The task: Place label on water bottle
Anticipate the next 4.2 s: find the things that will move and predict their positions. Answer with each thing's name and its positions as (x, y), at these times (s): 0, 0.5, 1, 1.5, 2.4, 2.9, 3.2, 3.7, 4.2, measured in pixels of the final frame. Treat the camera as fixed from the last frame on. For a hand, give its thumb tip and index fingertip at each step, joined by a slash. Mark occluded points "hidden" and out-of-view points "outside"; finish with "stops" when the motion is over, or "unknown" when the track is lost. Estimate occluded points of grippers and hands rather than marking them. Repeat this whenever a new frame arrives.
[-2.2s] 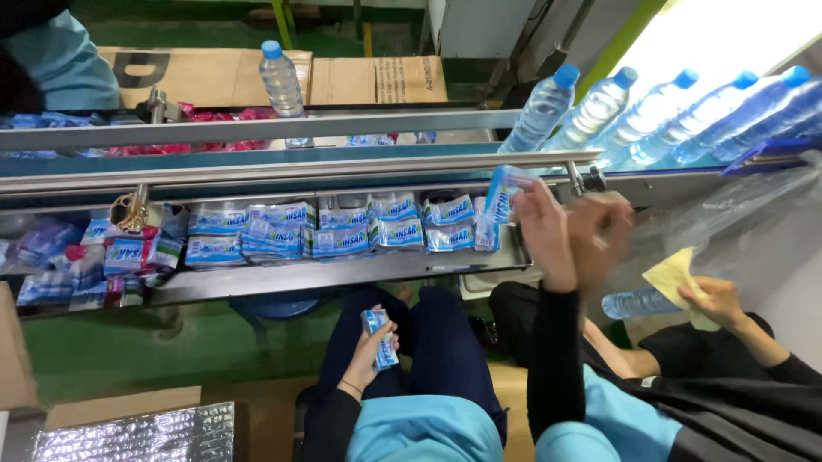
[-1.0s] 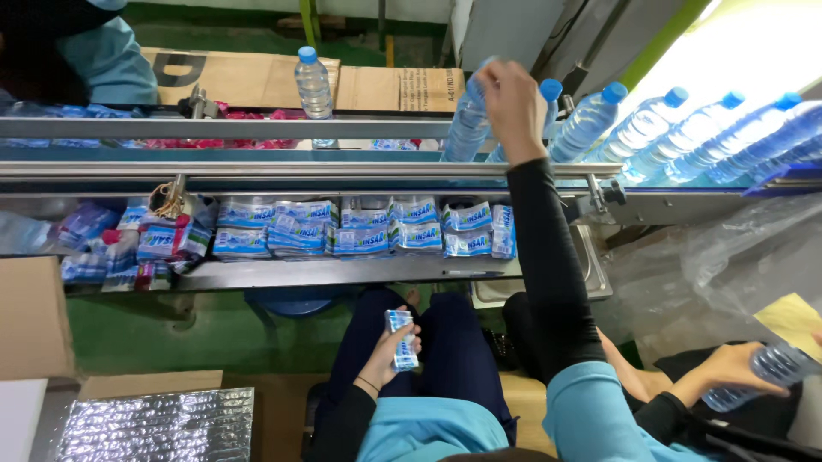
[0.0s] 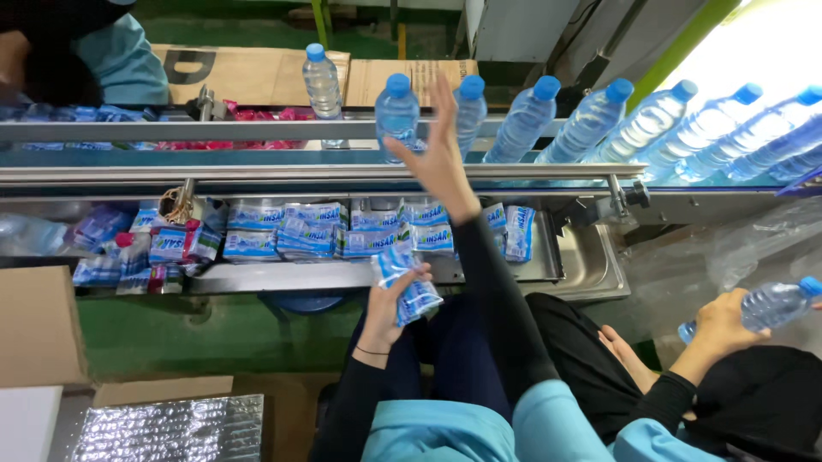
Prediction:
stack of blue labels: (407, 284) (415, 253) (414, 252) (413, 239) (397, 243) (407, 245) (394, 248) (382, 244) (392, 239)
blue sleeve label: hidden (440, 202) (446, 120) (241, 114) stops
blue sleeve label: hidden hidden hidden (457, 207) (425, 215) (408, 68) (373, 118) (137, 129) (137, 129)
left hand: (417, 279)/(417, 268) (418, 237)/(411, 239) (432, 251)/(425, 240) (435, 231)/(419, 228) (406, 219)/(391, 217) (409, 235)/(411, 233) (408, 241)/(395, 223) (395, 242)/(383, 223) (395, 215)/(394, 215)
right hand: (383, 148)/(445, 81) (450, 214)/(447, 211) (414, 136)/(462, 66) (455, 236)/(465, 220) (441, 233)/(441, 215) (404, 85)/(401, 83) (340, 120)/(371, 59) (321, 151)/(352, 84) (399, 211)/(400, 212)

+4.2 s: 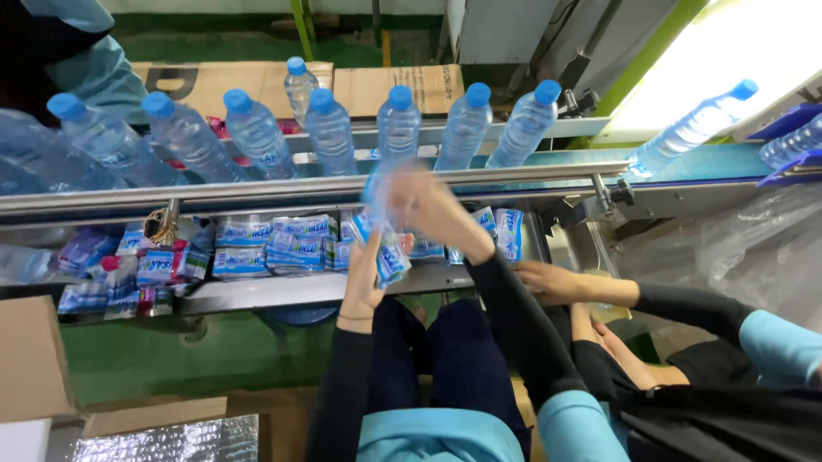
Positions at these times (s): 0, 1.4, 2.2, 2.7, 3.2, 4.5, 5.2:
stack of blue labels: (381, 250) (405, 260) (417, 249) (430, 268) (418, 259) (428, 260) (413, 354)
blue sleeve label: (383, 193) (256, 156) (256, 156) (256, 156) hidden hidden hidden
blue sleeve label: hidden (407, 116) (377, 153) (377, 153) (377, 153) (377, 153) hidden
blue sleeve label: hidden hidden (447, 239) (519, 114) (292, 160) stops
blue sleeve label: hidden hidden hidden hidden (471, 239) (519, 159) (519, 159)
left hand: (383, 227)/(383, 226) (406, 250)/(412, 235) (435, 238)/(422, 224) (448, 275)/(438, 255) (431, 247)/(423, 237) (443, 262)/(423, 246) (429, 343)/(421, 318)
right hand: (386, 224)/(387, 225) (395, 102)/(403, 99) (437, 265)/(435, 251) (482, 103)/(498, 77) (432, 266)/(436, 239) (574, 183)/(543, 168) (474, 327)/(456, 318)

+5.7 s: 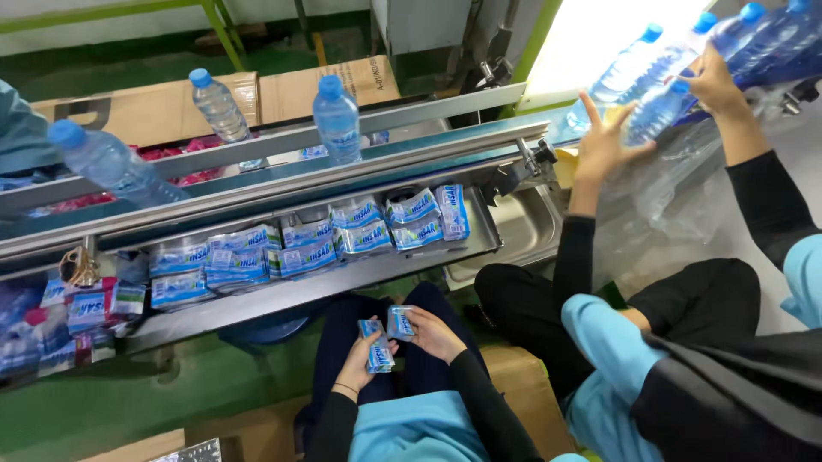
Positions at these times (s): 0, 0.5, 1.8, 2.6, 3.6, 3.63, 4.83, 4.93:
stack of blue labels: (376, 346) (378, 344) (380, 345) (379, 345) (377, 340) (377, 343) (361, 251) (355, 253)
blue sleeve label: (401, 322) (401, 323) (401, 322) (400, 324) (391, 256) (396, 217) (293, 137) (293, 137)
blue sleeve label: hidden hidden hidden hidden hidden hidden (354, 225) (333, 231)
left hand: (385, 331)/(379, 315) (386, 332)/(380, 316) (389, 331)/(383, 317) (390, 332)/(382, 315) (387, 326)/(380, 313) (388, 327)/(381, 315) (372, 245)/(361, 236) (373, 245)/(362, 236)
right hand: (403, 314)/(394, 311) (401, 315)/(392, 311) (401, 314)/(397, 314) (399, 317)/(393, 315) (536, 262)/(512, 263) (535, 264)/(517, 263) (387, 239)/(388, 234) (376, 250)/(376, 249)

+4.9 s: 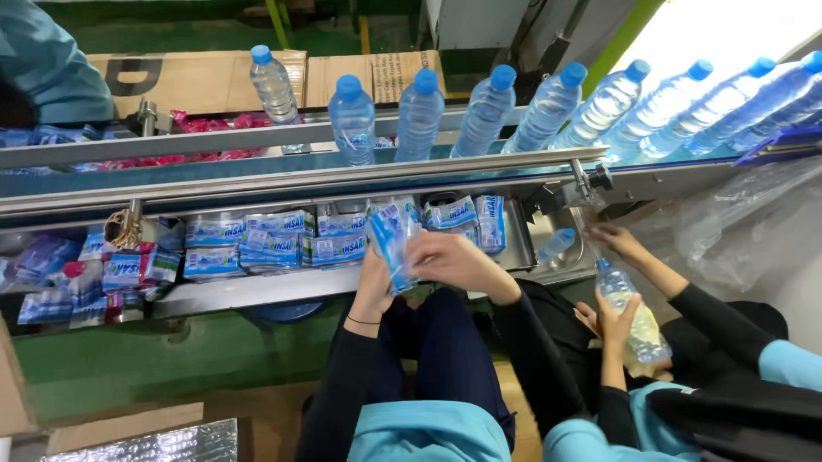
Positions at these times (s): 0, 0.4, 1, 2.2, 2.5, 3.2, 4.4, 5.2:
stack of blue labels: (392, 252) (398, 259) (381, 242) (381, 235) (389, 231) (404, 242) (420, 241) (404, 230)
blue sleeve label: (402, 240) (454, 90) (268, 125) (268, 125) (268, 125) (268, 125) (268, 125) hidden
blue sleeve label: hidden hidden (374, 208) (411, 117) stops
blue sleeve label: hidden hidden hidden hidden (414, 199) (470, 107) (231, 148) (231, 148)
blue sleeve label: hidden hidden hidden hidden hidden hidden (543, 76) (344, 133)
left hand: (412, 246)/(401, 235) (401, 247)/(383, 225) (394, 228)/(390, 223) (391, 231)/(390, 223) (398, 226)/(393, 219) (419, 242)/(424, 224) (426, 241)/(428, 222) (416, 226)/(402, 203)
right hand: (419, 255)/(420, 253) (443, 75)/(449, 71) (393, 238)/(396, 206) (416, 164)/(447, 118) (420, 223)/(419, 217) (446, 101)/(478, 58) (500, 66)/(500, 66) (447, 221)/(445, 219)

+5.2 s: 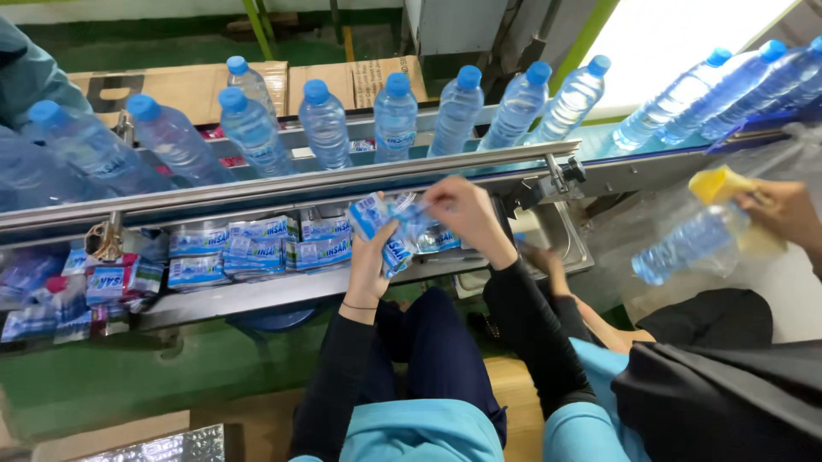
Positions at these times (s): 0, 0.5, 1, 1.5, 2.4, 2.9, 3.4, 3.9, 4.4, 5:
stack of blue labels: (383, 232) (399, 242) (382, 236) (404, 248) (391, 253) (380, 254) (393, 256) (387, 263) stops
blue sleeve label: (411, 212) (471, 83) (416, 117) stops
blue sleeve label: hidden hidden hidden (409, 214) (492, 78) (428, 120) stops
blue sleeve label: hidden hidden hidden hidden hidden hidden (405, 203) (493, 81) (371, 131) (371, 131)
left hand: (394, 228)/(380, 207) (407, 238)/(404, 220) (395, 228)/(385, 216) (400, 238)/(394, 229) (399, 252)/(400, 238) (389, 244)/(381, 239) (391, 243)/(383, 234) (391, 257)/(385, 230) (395, 253)/(390, 241) (394, 255)/(389, 243)
right hand: (422, 221)/(420, 220) (466, 79)/(479, 59) (411, 221)/(415, 190) (413, 235)/(402, 224) (498, 70)/(507, 54) (416, 221)/(420, 189) (420, 210)/(418, 215) (500, 72)/(516, 50) (429, 214)/(449, 176) (416, 249)/(409, 252)

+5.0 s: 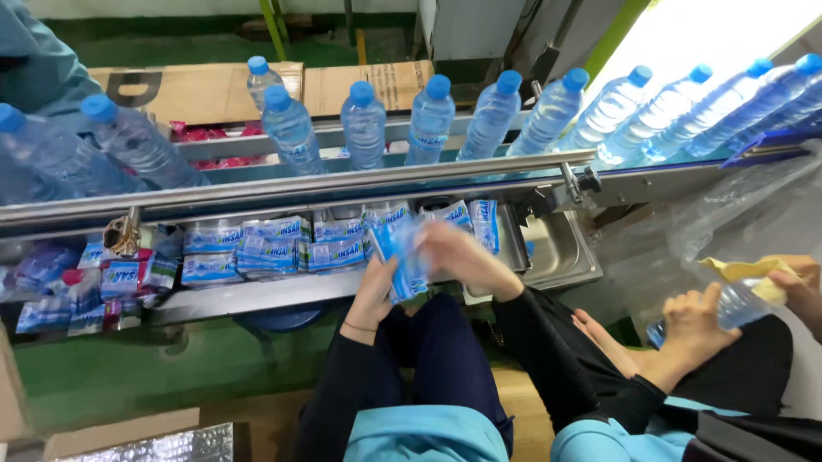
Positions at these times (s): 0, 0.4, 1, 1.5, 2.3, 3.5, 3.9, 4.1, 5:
stack of blue labels: (398, 261) (393, 256) (392, 256) (398, 265) (397, 260) (386, 249) (381, 246) (381, 255) (378, 265)
blue sleeve label: (406, 240) (526, 82) (457, 132) stops
blue sleeve label: hidden hidden hidden (473, 174) (371, 142) stops
blue sleeve label: hidden hidden hidden hidden hidden (406, 249) (403, 258) (410, 236) (389, 126)
left hand: (409, 257)/(403, 245) (402, 257)/(404, 242) (407, 255)/(394, 239) (404, 252)/(400, 244) (407, 264)/(398, 239) (401, 238)/(373, 227) (396, 222)/(375, 221) (394, 230)/(369, 226) (378, 263)/(380, 249)
right hand: (432, 253)/(425, 255) (524, 74)/(533, 68) (437, 218)/(438, 194) (483, 177)/(478, 185) (480, 126)/(550, 77) (417, 256)/(406, 257) (421, 260)/(415, 271) (431, 232)/(423, 235) (374, 159)/(426, 103)

